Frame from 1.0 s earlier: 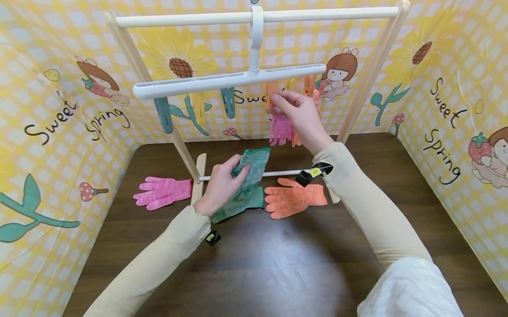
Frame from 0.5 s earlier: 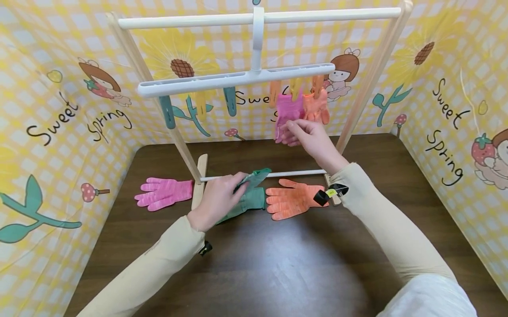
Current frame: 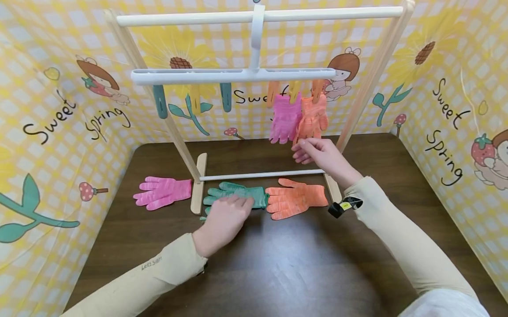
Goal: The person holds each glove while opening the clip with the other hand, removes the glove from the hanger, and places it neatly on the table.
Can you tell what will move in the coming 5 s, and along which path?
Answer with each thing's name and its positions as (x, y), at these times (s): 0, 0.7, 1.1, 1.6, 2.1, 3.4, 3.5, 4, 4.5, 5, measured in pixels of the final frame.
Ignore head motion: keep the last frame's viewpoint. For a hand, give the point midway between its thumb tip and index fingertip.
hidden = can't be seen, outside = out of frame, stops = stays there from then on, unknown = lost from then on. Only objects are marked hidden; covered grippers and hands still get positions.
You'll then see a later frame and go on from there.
green knit glove: (213, 214) (244, 228) (244, 227) (245, 228) (244, 233) stops
pink knit glove: (286, 118) (286, 118) (286, 118) (286, 118) (286, 118) (286, 118) (291, 124) (291, 124) (291, 130) (290, 134)
left hand: (237, 205) (247, 233) (247, 227) (247, 227) (257, 194) (271, 122) (273, 119) (279, 114) (279, 117) (279, 119)
right hand: (286, 147) (292, 152) (292, 154) (293, 153) (296, 139) (296, 99) (295, 98) (293, 97) stops

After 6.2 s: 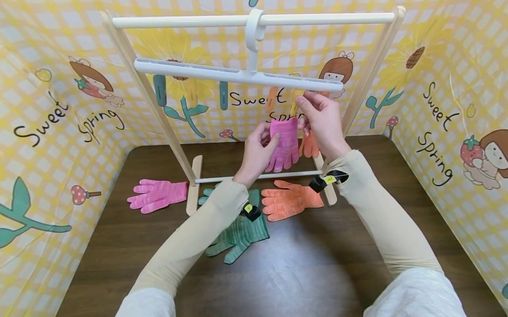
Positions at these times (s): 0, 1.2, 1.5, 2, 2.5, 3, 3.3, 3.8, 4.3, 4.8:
pink knit glove: (283, 144) (271, 160) (264, 163) (247, 169) (235, 173) (213, 179) (196, 180) (171, 187) (160, 196) (152, 220)
left hand: (270, 132) (259, 147) (252, 151) (236, 159) (223, 164) (201, 169) (184, 172) (158, 180) (151, 194) (168, 214)
right hand: (288, 96) (288, 105) (289, 111) (290, 133) (293, 151) (294, 158) (294, 162) (294, 164) (296, 165) (298, 169)

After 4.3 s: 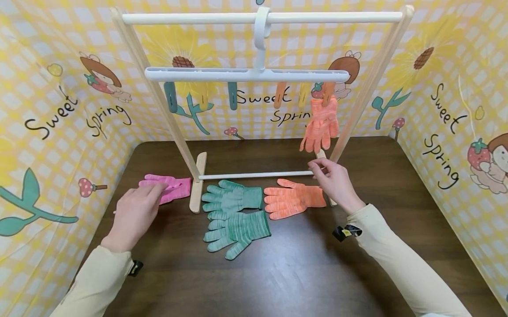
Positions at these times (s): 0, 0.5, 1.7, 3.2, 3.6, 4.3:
pink knit glove: (165, 191) (156, 214) (156, 218) stops
left hand: (156, 189) (172, 209) (174, 212) (234, 165) (262, 149) (289, 118)
right hand: (300, 164) (302, 168) (302, 167) (312, 128) (309, 118) (311, 117)

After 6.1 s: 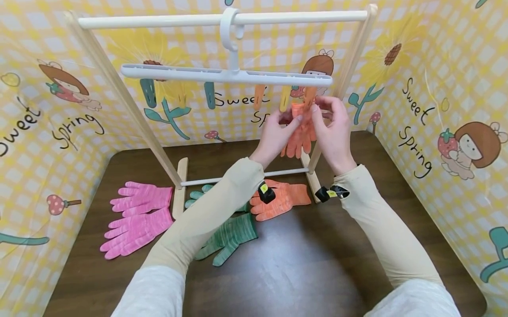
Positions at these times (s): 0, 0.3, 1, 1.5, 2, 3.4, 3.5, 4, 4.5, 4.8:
orange knit glove: (300, 130) (302, 138) (304, 144) (302, 151) (296, 161) (286, 191) (285, 194) (289, 216) (292, 224) (293, 228)
left hand: (291, 116) (292, 123) (294, 129) (291, 137) (287, 148) (282, 176) (283, 179) (291, 203) (293, 205) (286, 211)
right hand: (305, 103) (303, 99) (300, 101) (299, 101) (300, 102) (311, 128) (311, 134) (312, 151) (316, 157) (315, 160)

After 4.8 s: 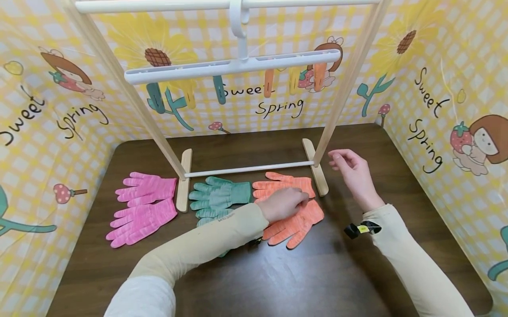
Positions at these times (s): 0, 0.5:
right hand: (321, 153) (315, 163)

